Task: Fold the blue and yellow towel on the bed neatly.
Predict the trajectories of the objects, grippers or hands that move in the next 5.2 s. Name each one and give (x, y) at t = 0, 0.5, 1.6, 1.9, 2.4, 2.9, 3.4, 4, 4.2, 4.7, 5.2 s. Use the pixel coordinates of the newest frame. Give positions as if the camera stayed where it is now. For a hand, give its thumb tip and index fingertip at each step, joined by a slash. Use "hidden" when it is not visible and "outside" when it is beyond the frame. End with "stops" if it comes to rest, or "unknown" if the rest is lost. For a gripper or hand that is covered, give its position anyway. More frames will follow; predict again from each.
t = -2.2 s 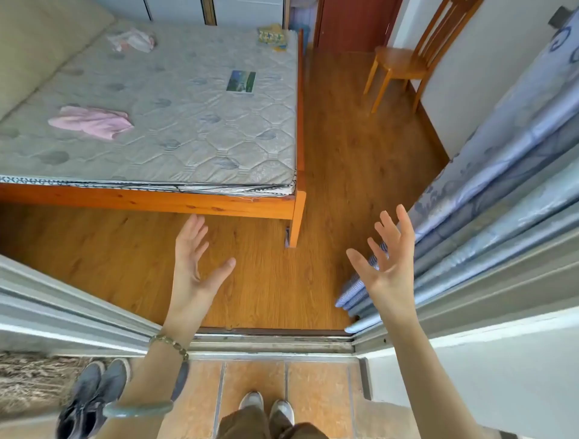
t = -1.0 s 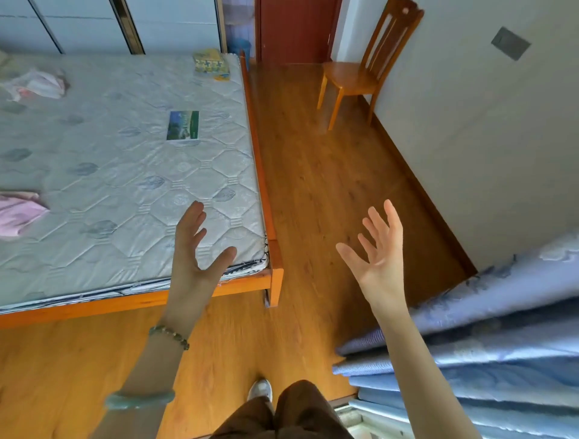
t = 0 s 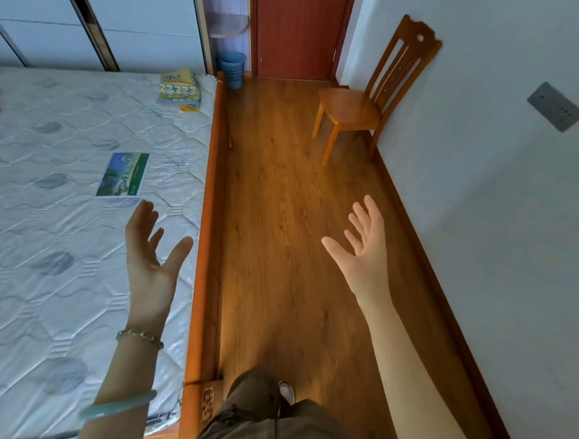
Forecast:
left hand: (192, 237)/(153, 201) (230, 119)/(209, 98) (227, 4)/outside outside outside outside outside (171, 47)/(161, 49) (174, 79)/(165, 81) (169, 99)/(156, 98) (169, 93)/(168, 91)
right hand: (321, 235)/(358, 195) (308, 116)/(331, 94) outside outside outside outside outside (172, 38)/(162, 36) (178, 64)/(168, 62) (169, 79)/(161, 83) (171, 63)/(167, 63)

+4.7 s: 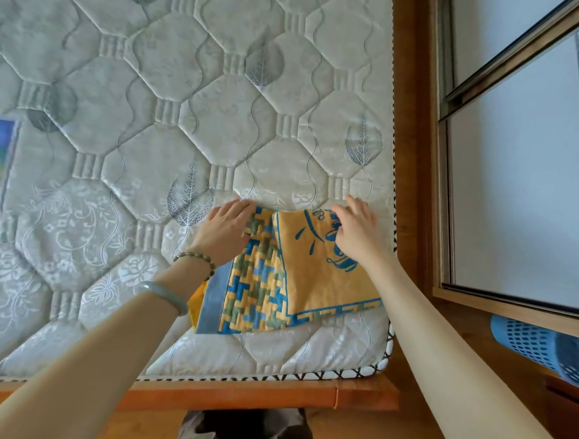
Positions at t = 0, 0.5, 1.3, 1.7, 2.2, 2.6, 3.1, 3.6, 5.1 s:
blue and yellow patterned towel: (285, 269) (285, 276) (282, 279) (287, 263) (149, 163) (28, 103) outside (199, 221) (207, 223)
left hand: (251, 233)/(254, 199) (195, 252)/(196, 250) (209, 263)/(215, 268) (135, 166)/(172, 148) unknown
right hand: (347, 229)/(333, 205) (375, 246)/(365, 234) (378, 264)/(368, 259) (388, 263)/(386, 266) (422, 189)/(410, 203) outside outside (353, 310)/(335, 303) (304, 195)/(308, 170)

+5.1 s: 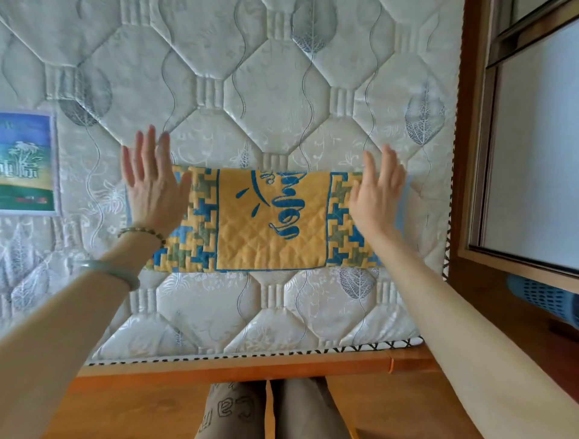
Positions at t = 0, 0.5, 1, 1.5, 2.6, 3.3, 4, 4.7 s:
blue and yellow patterned towel: (269, 219) (267, 219) (268, 219) (271, 198) (264, 211) (268, 214) (306, 218) (309, 219)
left hand: (189, 171)/(161, 134) (209, 216)/(189, 181) (180, 189)/(194, 156) (141, 165)/(144, 162) (237, 202)/(226, 169) (147, 189)/(132, 195) (283, 204)/(277, 197) (266, 204)/(258, 173)
right hand: (364, 184)/(369, 157) (334, 209)/(344, 185) (352, 190)/(350, 167) (390, 175)/(386, 168) (281, 200)/(291, 173) (207, 205)/(217, 173) (296, 204)/(272, 206) (281, 215)/(280, 207)

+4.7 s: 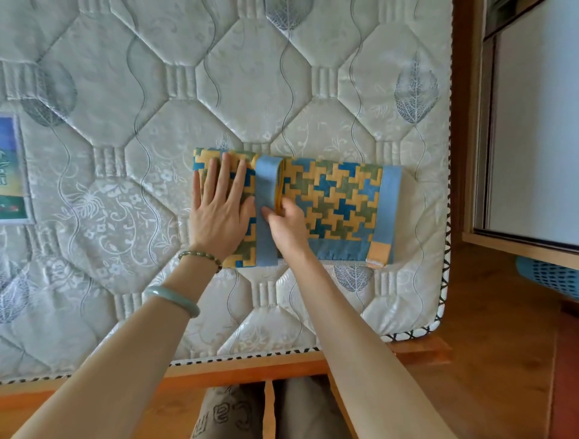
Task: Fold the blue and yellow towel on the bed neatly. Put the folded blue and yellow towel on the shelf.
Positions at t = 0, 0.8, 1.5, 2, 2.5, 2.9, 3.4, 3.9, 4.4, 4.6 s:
blue and yellow patterned towel: (297, 211) (296, 208) (298, 211) (239, 205) (244, 206) (244, 206) (241, 213) (304, 333) hidden hidden
left hand: (248, 198)/(239, 165) (269, 225)/(250, 172) (300, 228)/(274, 170) (203, 187)/(204, 194) (227, 200)/(219, 169) (233, 203)/(214, 167) (193, 190)/(200, 207) (215, 266)/(200, 278) unknown
right hand: (266, 208)/(265, 199) (285, 188)/(300, 159) (378, 206)/(382, 199) (190, 205)/(195, 182) (244, 199)/(251, 169) (245, 224)/(251, 196) (275, 206)/(274, 206) (413, 320)/(396, 311) unknown

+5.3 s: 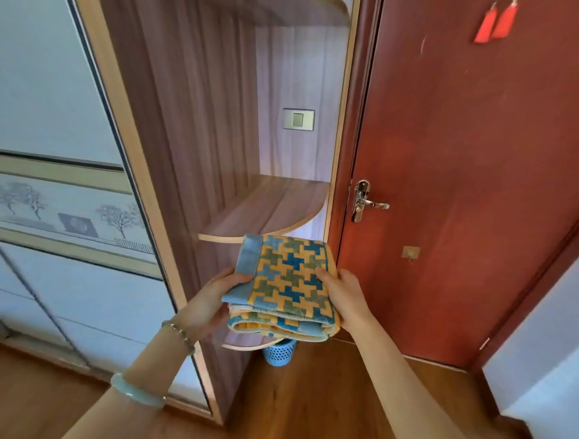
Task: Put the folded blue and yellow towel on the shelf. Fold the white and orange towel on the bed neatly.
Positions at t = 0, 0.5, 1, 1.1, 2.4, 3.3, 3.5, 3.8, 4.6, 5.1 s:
blue and yellow patterned towel: (283, 285) (296, 198) (285, 177) (281, 177) (292, 169) hidden hidden hidden hidden hidden
left hand: (253, 280)/(263, 275) (276, 193)/(282, 195) (270, 183)/(270, 178) (268, 185)/(266, 182) (286, 170)/(252, 165) outside outside outside outside outside
right hand: (315, 269)/(316, 274) (318, 189)/(320, 195) (295, 167)/(296, 169) (291, 170)/(290, 172) (278, 170)/(270, 159) (107, 406)/(43, 326) outside outside outside outside

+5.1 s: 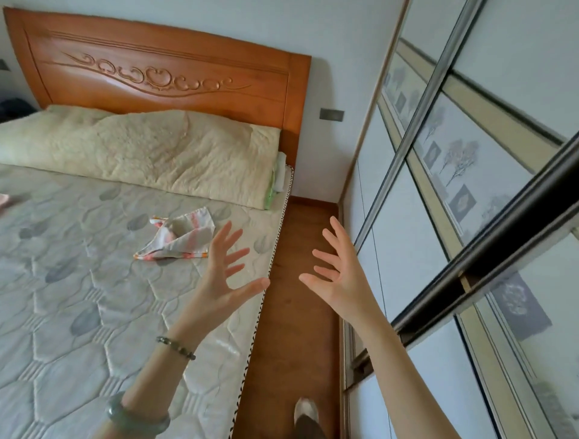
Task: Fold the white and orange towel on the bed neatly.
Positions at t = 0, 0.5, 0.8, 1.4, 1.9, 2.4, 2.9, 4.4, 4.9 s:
white and orange striped towel: (179, 235) (179, 235) (179, 235) (179, 235) (179, 235) (182, 242) (185, 240) (177, 215) (158, 190)
left hand: (270, 283)/(234, 219) (283, 174)/(245, 155) (264, 164)/(229, 149) (219, 158)/(189, 155) (203, 221)/(184, 227) (199, 256)/(194, 259) (200, 258)/(203, 259) (148, 236)/(146, 236) (109, 183)/(109, 172)
right hand: (297, 276)/(329, 218) (289, 179)/(296, 141) (272, 165)/(270, 134) (222, 155)/(212, 133) (208, 202)/(192, 190) (213, 251)/(204, 251) (197, 212)/(198, 208) (199, 181)/(193, 185) (172, 136)/(167, 140)

